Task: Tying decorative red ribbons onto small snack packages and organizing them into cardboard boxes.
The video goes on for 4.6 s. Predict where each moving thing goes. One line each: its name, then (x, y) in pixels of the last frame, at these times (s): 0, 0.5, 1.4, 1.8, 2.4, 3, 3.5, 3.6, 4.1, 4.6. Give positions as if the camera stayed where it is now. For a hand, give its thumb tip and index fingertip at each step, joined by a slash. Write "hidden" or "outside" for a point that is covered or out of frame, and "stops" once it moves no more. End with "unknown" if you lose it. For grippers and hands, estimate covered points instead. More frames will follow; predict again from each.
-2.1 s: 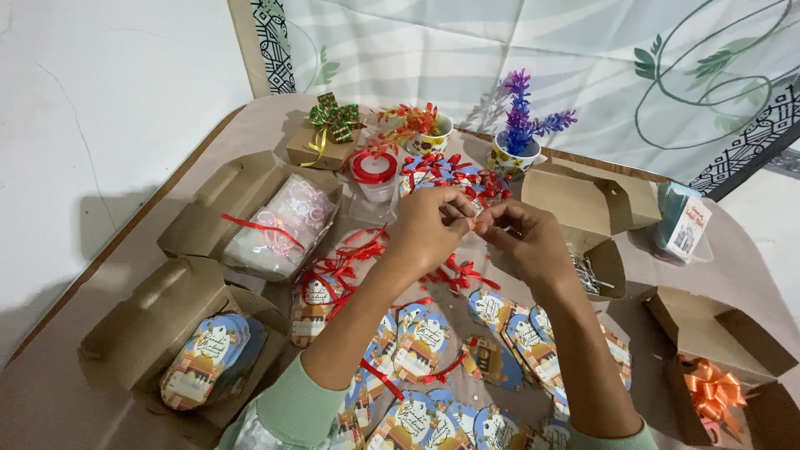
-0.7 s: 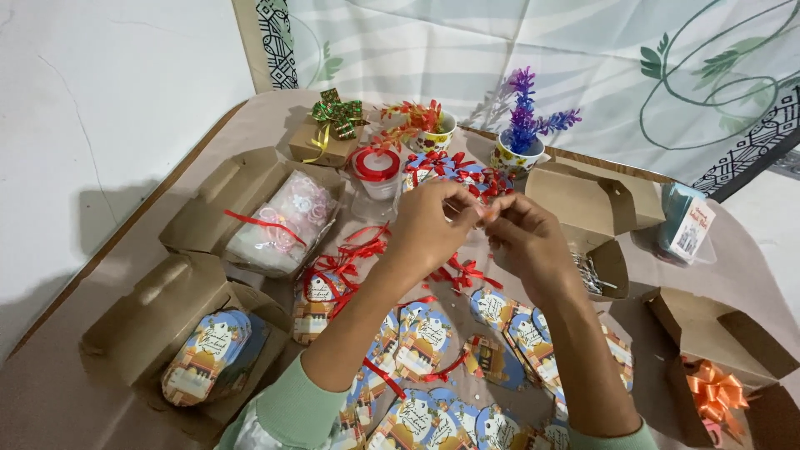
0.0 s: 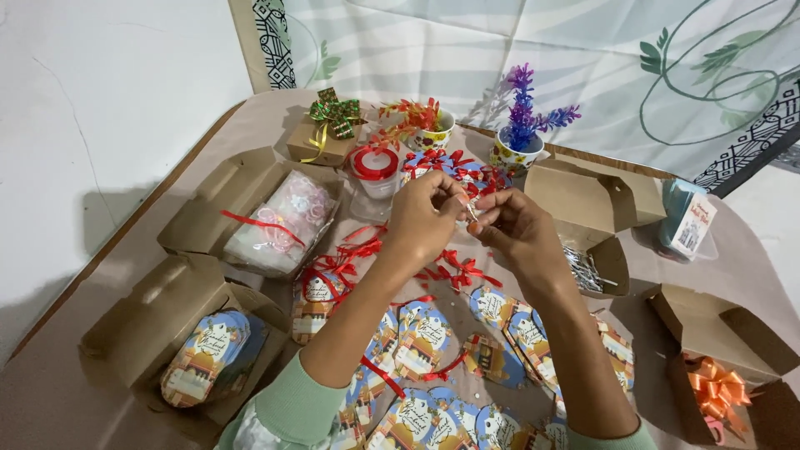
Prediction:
silver twist tie: (471, 212) (465, 206) (468, 213) (465, 215) (471, 212) (488, 209) (500, 201) stops
small red ribbon bow: (448, 273) (448, 273) (448, 273) (448, 273) (448, 273) (448, 273) (459, 271) (462, 271) (473, 270) (473, 240)
left hand: (460, 197)/(463, 201) (452, 187)/(454, 193) (463, 199)/(464, 202) (464, 200)/(466, 202) (466, 202)/(467, 203) (480, 202)/(481, 202) (450, 277)/(458, 268) (454, 280)/(463, 269) (462, 275)/(464, 276) (466, 231)/(474, 223)
right hand: (472, 232)/(474, 209) (469, 241)/(465, 220) (463, 235)/(467, 236) (461, 226)/(461, 225) (474, 219)/(471, 217) (489, 221)/(486, 219) (506, 216)/(500, 217) (502, 215)/(499, 219) (500, 216)/(499, 219) (499, 219)/(495, 214)

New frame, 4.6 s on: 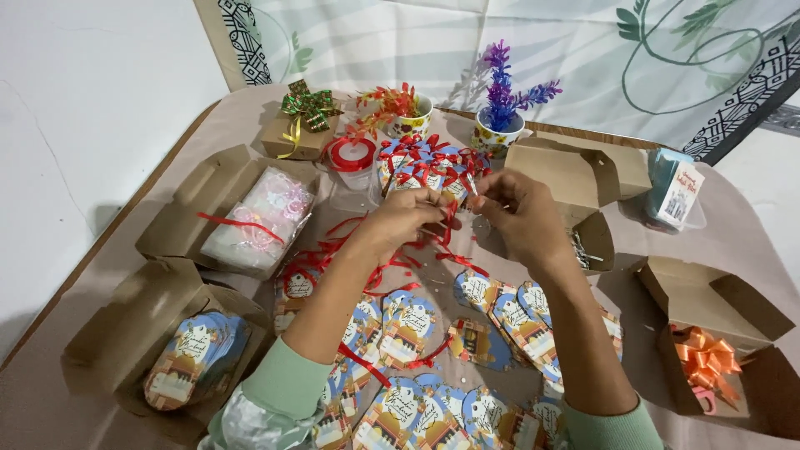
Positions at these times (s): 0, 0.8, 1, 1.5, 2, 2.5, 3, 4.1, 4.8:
silver twist tie: (472, 188) (456, 213) (455, 212) (457, 213) (460, 209) (464, 210) (463, 204) (473, 190) (440, 200)
small red ribbon bow: (448, 225) (442, 258) (443, 252) (445, 235) (447, 215) (451, 211) (448, 209) (433, 196) (434, 202)
left hand: (443, 216)/(452, 208) (442, 275)/(446, 269) (440, 291)/(433, 279) (441, 288)/(436, 274) (438, 227)/(443, 220) (436, 216)/(444, 198) (439, 210)/(447, 194) (425, 196)/(432, 179) (429, 198)/(428, 179)
right hand: (474, 202)/(470, 197) (475, 221)/(458, 216) (473, 221)/(459, 217) (475, 222)/(460, 219) (464, 205)/(458, 217) (465, 216)/(458, 220) (465, 216)/(457, 219) (476, 199)/(471, 177) (446, 213)/(442, 205)

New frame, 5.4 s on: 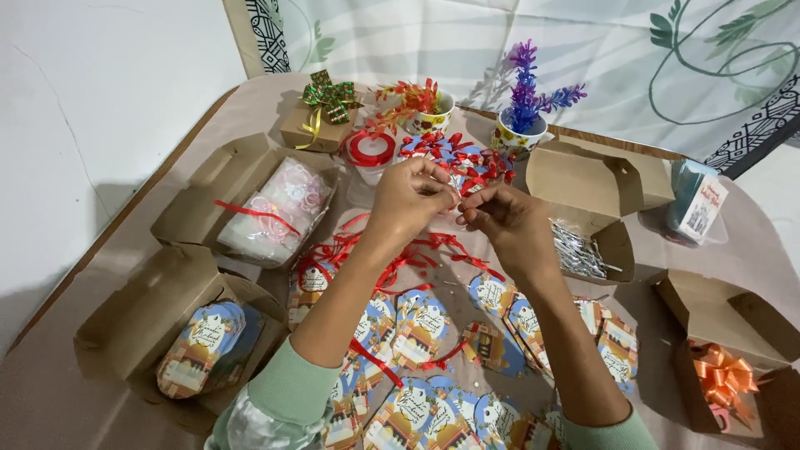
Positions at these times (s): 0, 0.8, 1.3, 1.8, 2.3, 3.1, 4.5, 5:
silver twist tie: (459, 200) (464, 204) (472, 214) (471, 212) (481, 205) (479, 201) (482, 196) (485, 191)
small red ribbon bow: (455, 205) (470, 210) (479, 224) (481, 221) (488, 223) (481, 217) stops
left hand: (450, 200)/(449, 181) (464, 202)/(456, 180) (472, 224)/(467, 194) (465, 218)/(462, 194) (470, 220)/(473, 195) (472, 219)/(473, 187) (468, 214)/(470, 187) (474, 213)/(470, 183)
right hand: (465, 213)/(460, 204) (472, 222)/(471, 206) (482, 212)/(480, 185) (484, 206)/(477, 209) (484, 211)/(477, 208) (486, 202)/(477, 202) (487, 197)/(475, 202) (494, 193)/(479, 195)

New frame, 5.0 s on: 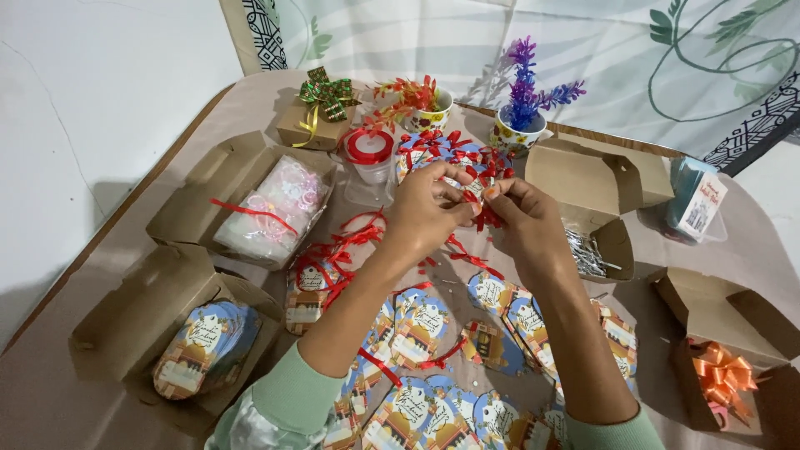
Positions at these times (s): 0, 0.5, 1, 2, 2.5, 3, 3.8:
silver twist tie: (484, 189) (488, 184) (494, 185) (507, 181) (516, 176) (509, 178) (479, 194)
small red ribbon bow: (481, 210) (480, 207) (487, 204) (501, 205) (513, 205) (504, 205) (484, 220)
printed blue and brown gift tag: (492, 297) (492, 297) (492, 297) (492, 297) (492, 297) (501, 297) (468, 232)
left hand: (474, 211)/(469, 181) (473, 205)/(463, 182) (476, 201)/(467, 178) (489, 196)/(474, 176) (477, 285)/(474, 284) (469, 295)/(476, 273) (451, 197)/(465, 185)
right hand: (493, 191)/(478, 193) (496, 190)/(482, 192) (497, 192)/(485, 195) (506, 188)/(500, 194) (516, 186)/(510, 192) (505, 191)/(502, 198) (482, 202)/(479, 204)

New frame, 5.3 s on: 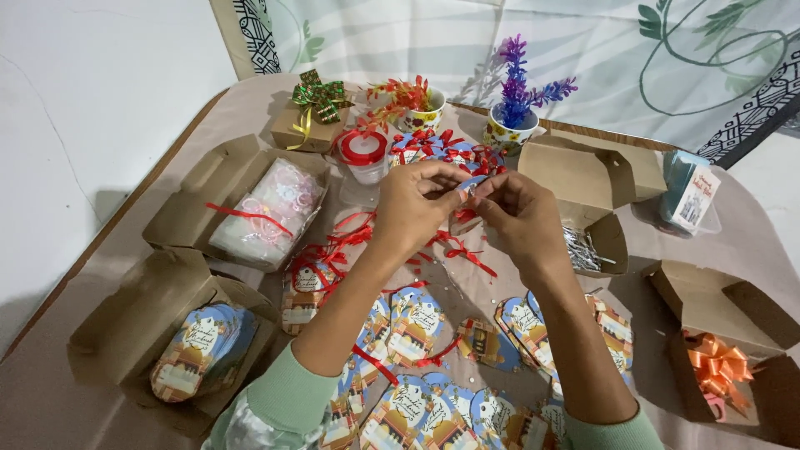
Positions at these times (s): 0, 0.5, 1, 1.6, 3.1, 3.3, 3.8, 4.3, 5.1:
small red ribbon bow: (466, 214) (468, 214) (472, 215) (475, 200) (489, 193) stops
printed blue and brown gift tag: (465, 210) (466, 210) (468, 202) (463, 221) (467, 229) (466, 229) (470, 233) (473, 233) (467, 230)
left hand: (464, 194)/(472, 174) (465, 193)/(471, 175) (463, 197)/(476, 181) (463, 190)/(472, 175) (468, 202)/(472, 176) (468, 203)/(467, 174) (470, 206)/(477, 179) (472, 208)/(478, 183) (468, 200)/(470, 180)
right hand: (474, 203)/(467, 196) (476, 200)/(469, 195) (481, 206)/(473, 198) (477, 201)/(472, 190) (477, 200)/(482, 175) (474, 205)/(473, 182) (473, 208)/(471, 190) (483, 208)/(481, 197) (478, 203)/(475, 192)

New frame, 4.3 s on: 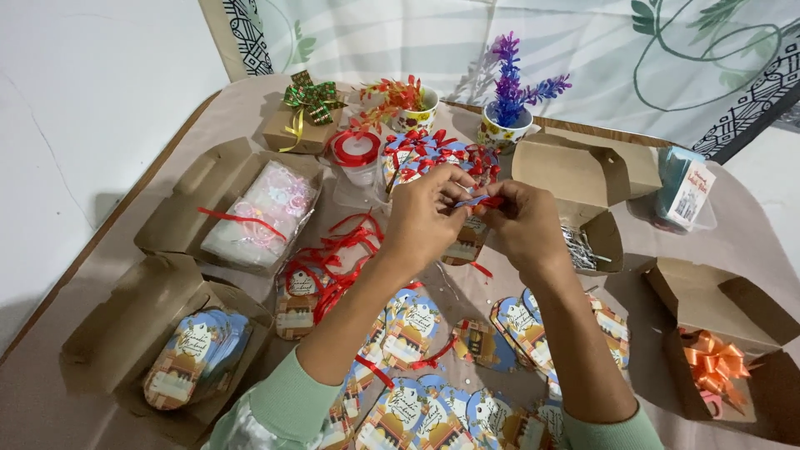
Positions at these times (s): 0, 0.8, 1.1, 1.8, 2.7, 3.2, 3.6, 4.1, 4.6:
small red ribbon bow: (489, 201) (487, 196) (488, 197) (481, 194) (477, 193) (463, 198) (475, 193) (459, 200) (464, 196)
left hand: (465, 208)/(471, 183) (461, 201)/(463, 180) (467, 199)/(466, 180) (456, 190)/(462, 181) (471, 189)/(473, 188) (461, 187)/(467, 190) (473, 194)/(470, 179) (457, 190)/(465, 190) (458, 181)/(465, 179)
right hand: (477, 208)/(474, 197) (471, 203)/(468, 192) (472, 204)/(470, 198) (465, 203)/(463, 194) (458, 211)/(454, 211) (456, 208)/(455, 210) (461, 207)/(455, 207) (455, 211)/(452, 212) (463, 208)/(456, 206)

